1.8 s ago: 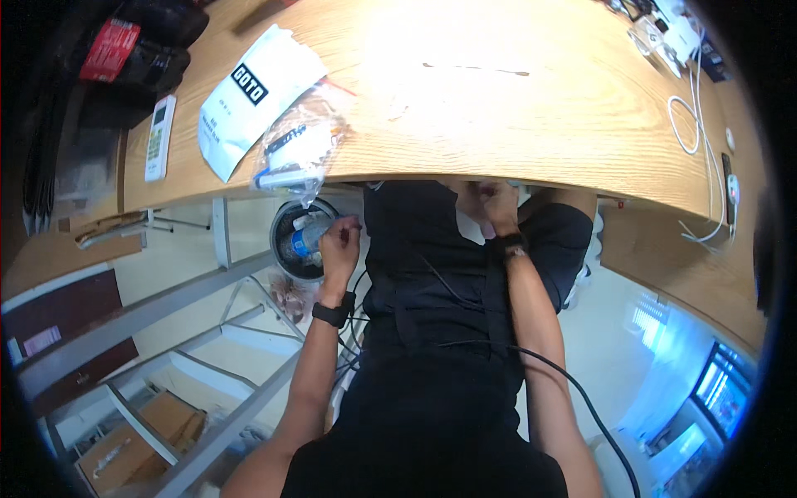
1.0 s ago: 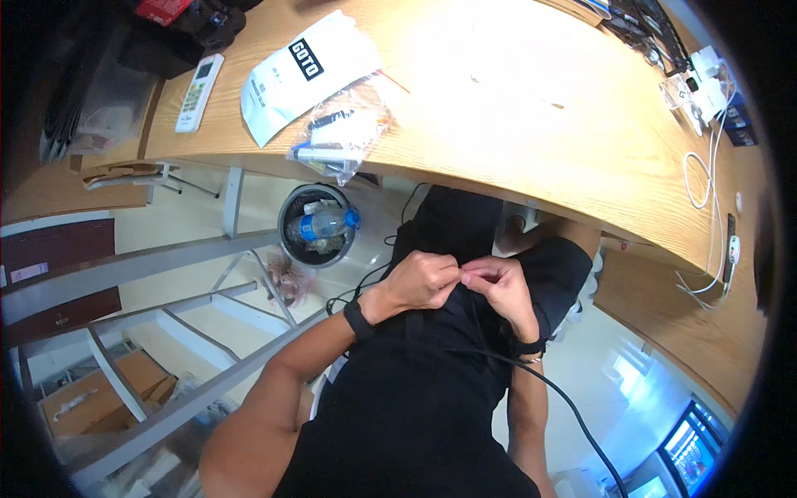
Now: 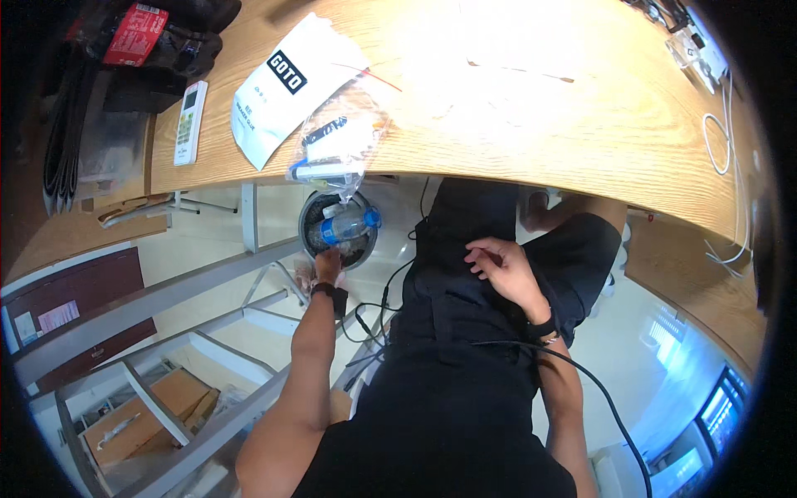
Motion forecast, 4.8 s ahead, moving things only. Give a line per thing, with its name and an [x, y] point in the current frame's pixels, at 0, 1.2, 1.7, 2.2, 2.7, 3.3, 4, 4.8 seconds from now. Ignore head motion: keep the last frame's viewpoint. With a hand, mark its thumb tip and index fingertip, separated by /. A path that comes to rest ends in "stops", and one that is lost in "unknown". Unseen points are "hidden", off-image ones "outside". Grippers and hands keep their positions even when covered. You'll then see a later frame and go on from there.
clear zip bag with small supplies: [339, 139] [366, 111] [397, 124] [535, 248] [541, 241] [502, 236] [498, 243] [505, 271]
thin loose thread: [463, 81] [463, 81] [463, 81] [463, 81] [463, 81] [463, 81] [470, 79] [627, 196]
left hand: [341, 244]/[345, 254] [399, 101]/[331, 59] [436, 125]/[396, 70] [560, 289]/[590, 250] [529, 261]/[512, 255] [500, 256]/[488, 253] [495, 258]/[484, 257] [508, 275]/[482, 273]
right hand: [482, 255]/[472, 246] [479, 109]/[489, 80] [442, 131]/[444, 113] [573, 250]/[564, 254] [580, 194]/[575, 184] [511, 110]/[518, 109] [476, 106]/[475, 98] [637, 192]/[639, 152]

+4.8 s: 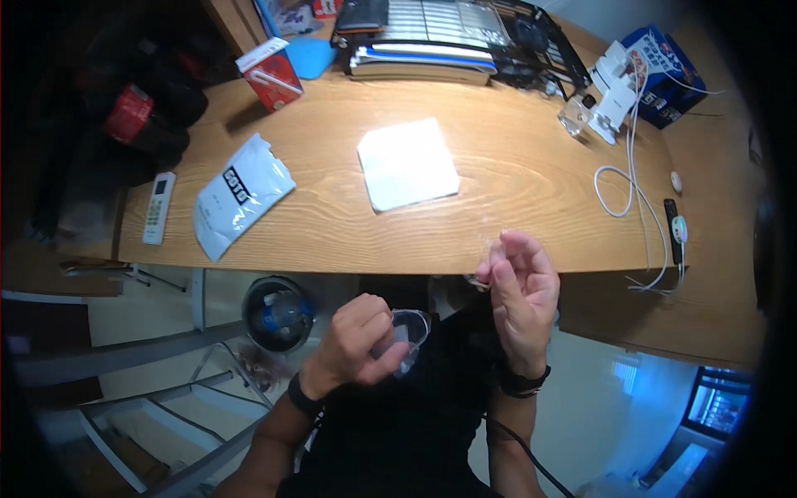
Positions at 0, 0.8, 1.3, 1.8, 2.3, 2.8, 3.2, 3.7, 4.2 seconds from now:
clear zip bag with small supplies: [402, 339] [431, 332] [426, 331] [426, 339] [424, 328] [427, 329] [426, 338] [433, 338] [427, 323]
thin loose thread: [483, 268] [436, 310] [432, 311] hidden hidden hidden hidden hidden hidden
left hand: [402, 341]/[379, 341] [427, 342]/[418, 339] [430, 340]/[416, 344] [423, 327]/[407, 327] [421, 315]/[403, 321] [430, 328]/[422, 316] [426, 326]/[416, 311] [433, 336]/[434, 317] [430, 330]/[418, 326]
right hand: [493, 263]/[497, 231] [431, 350]/[439, 336] [431, 347]/[437, 341] [434, 343]/[441, 332] [424, 349]/[432, 332] [424, 349]/[427, 339] [432, 352]/[432, 335] [435, 340]/[451, 335] [436, 349]/[448, 332]

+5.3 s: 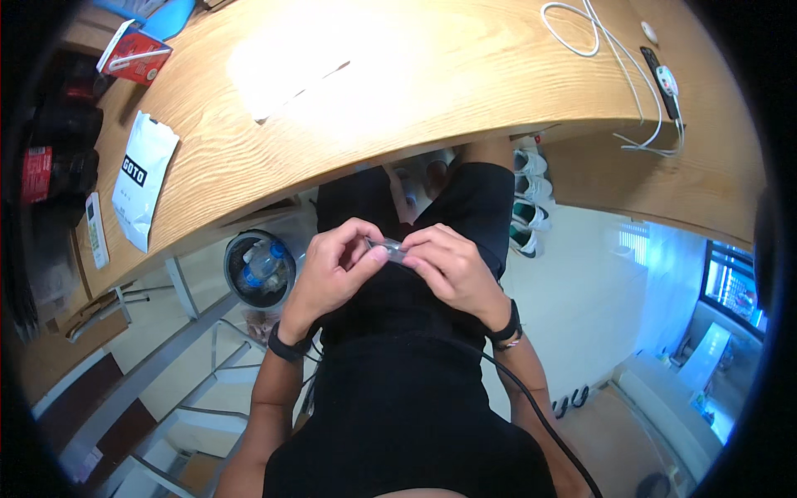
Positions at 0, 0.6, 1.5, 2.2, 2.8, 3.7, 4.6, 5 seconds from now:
clear zip bag with small supplies: [390, 250] [407, 253] [404, 240] [407, 243] [408, 247] [409, 250] [408, 248] [416, 246]
left hand: [377, 249]/[373, 240] [391, 239]/[385, 238] [377, 232]/[376, 225] [382, 236]/[382, 230] [391, 244]/[392, 237] [401, 245]/[397, 240] [393, 247]/[388, 243] [393, 251]/[390, 249]
right hand: [407, 266]/[409, 255] [435, 246]/[440, 237] [432, 236]/[447, 218] [437, 236]/[456, 210] [424, 236]/[439, 212] [415, 241]/[441, 223] stops

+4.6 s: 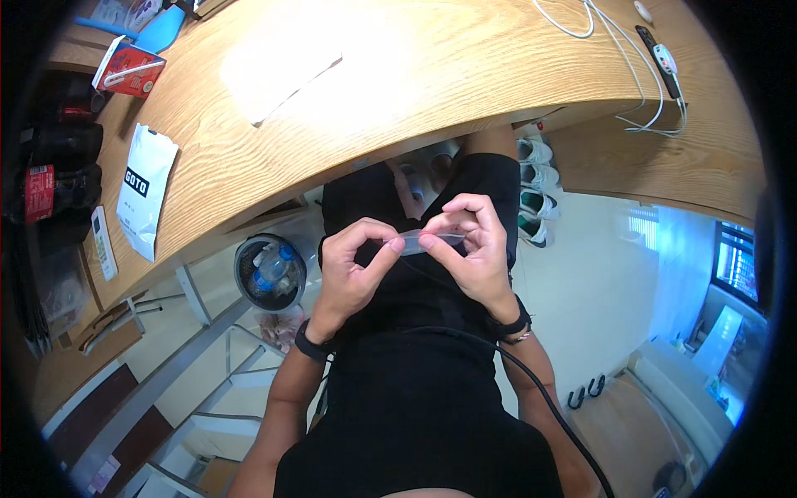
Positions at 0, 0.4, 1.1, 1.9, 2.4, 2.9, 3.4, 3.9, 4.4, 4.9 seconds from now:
clear zip bag with small supplies: [415, 242] [423, 240] [413, 234] [409, 237] [398, 237] [426, 228] [499, 215] [427, 230] [415, 232] [409, 224]
white GOTO pouch: [144, 189] [144, 189] [144, 189] [144, 189] [144, 189] [154, 183] [394, 296] [384, 250] [391, 246] [395, 247]
left hand: [400, 242]/[395, 238] [400, 245]/[397, 244] [391, 235]/[385, 232] [386, 243]/[385, 237] [191, 155]/[131, 105] [185, 193]/[116, 147] [411, 332]/[344, 291] [397, 273]/[386, 237] [409, 264]/[379, 219] [416, 266]/[386, 227]
right hand: [425, 240]/[446, 209] [421, 236]/[442, 212] [436, 226]/[452, 210] [429, 248]/[441, 213] [408, 235]/[408, 228] [449, 221]/[440, 207] [507, 231]/[514, 179] [427, 249]/[446, 209] [423, 249]/[434, 235] [412, 239]/[421, 229]

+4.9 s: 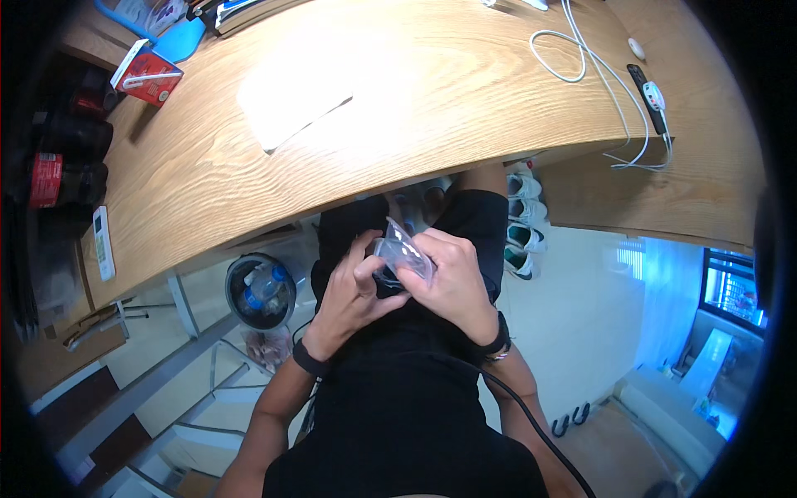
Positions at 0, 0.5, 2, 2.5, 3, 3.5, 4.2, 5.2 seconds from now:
clear zip bag with small supplies: [402, 254] [388, 249] [385, 246] hidden hidden hidden hidden hidden
white GOTO pouch: [387, 275] [383, 272] [387, 263] [389, 264] [389, 264] [393, 266] [406, 265] [366, 281]
left hand: [406, 294]/[381, 256] [399, 291]/[372, 254] [382, 260]/[370, 239] [373, 257]/[365, 248] [366, 253]/[360, 247] [365, 257]/[360, 248] [394, 271]/[396, 239] [314, 284]/[324, 271]
right hand: [404, 269]/[413, 260] [397, 264]/[403, 239] [410, 259]/[412, 250] [410, 254]/[415, 245] [413, 249]/[435, 229] [416, 249]/[438, 236] [458, 207]/[457, 201] [498, 27]/[517, 14]

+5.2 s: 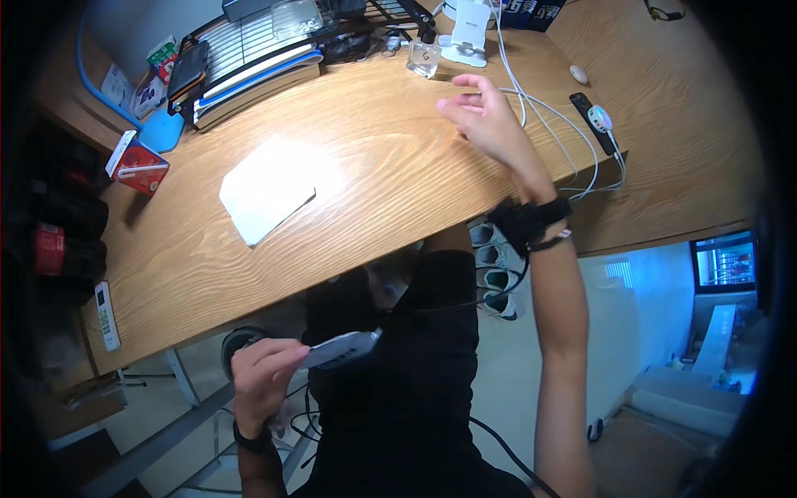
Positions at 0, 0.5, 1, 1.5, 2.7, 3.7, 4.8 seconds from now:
white GOTO pouch: [341, 350] [369, 357] [363, 343] [367, 355] [362, 362] [370, 342] [363, 344]
small clear bottle with black cap: [423, 57] [423, 57] [418, 318] [406, 374] [374, 353] [374, 345] hidden
left hand: [302, 354]/[309, 343] [347, 350]/[361, 340] [355, 334]/[345, 324] [351, 364]/[370, 351] [356, 386]/[354, 366] [369, 364]/[353, 353] [365, 355]/[368, 333]
right hand: [437, 100]/[455, 80] [404, 50]/[426, 38] [429, 334]/[418, 306] [421, 379]/[412, 367] [390, 371]/[382, 345] [388, 364]/[374, 339] [387, 346]/[373, 335]

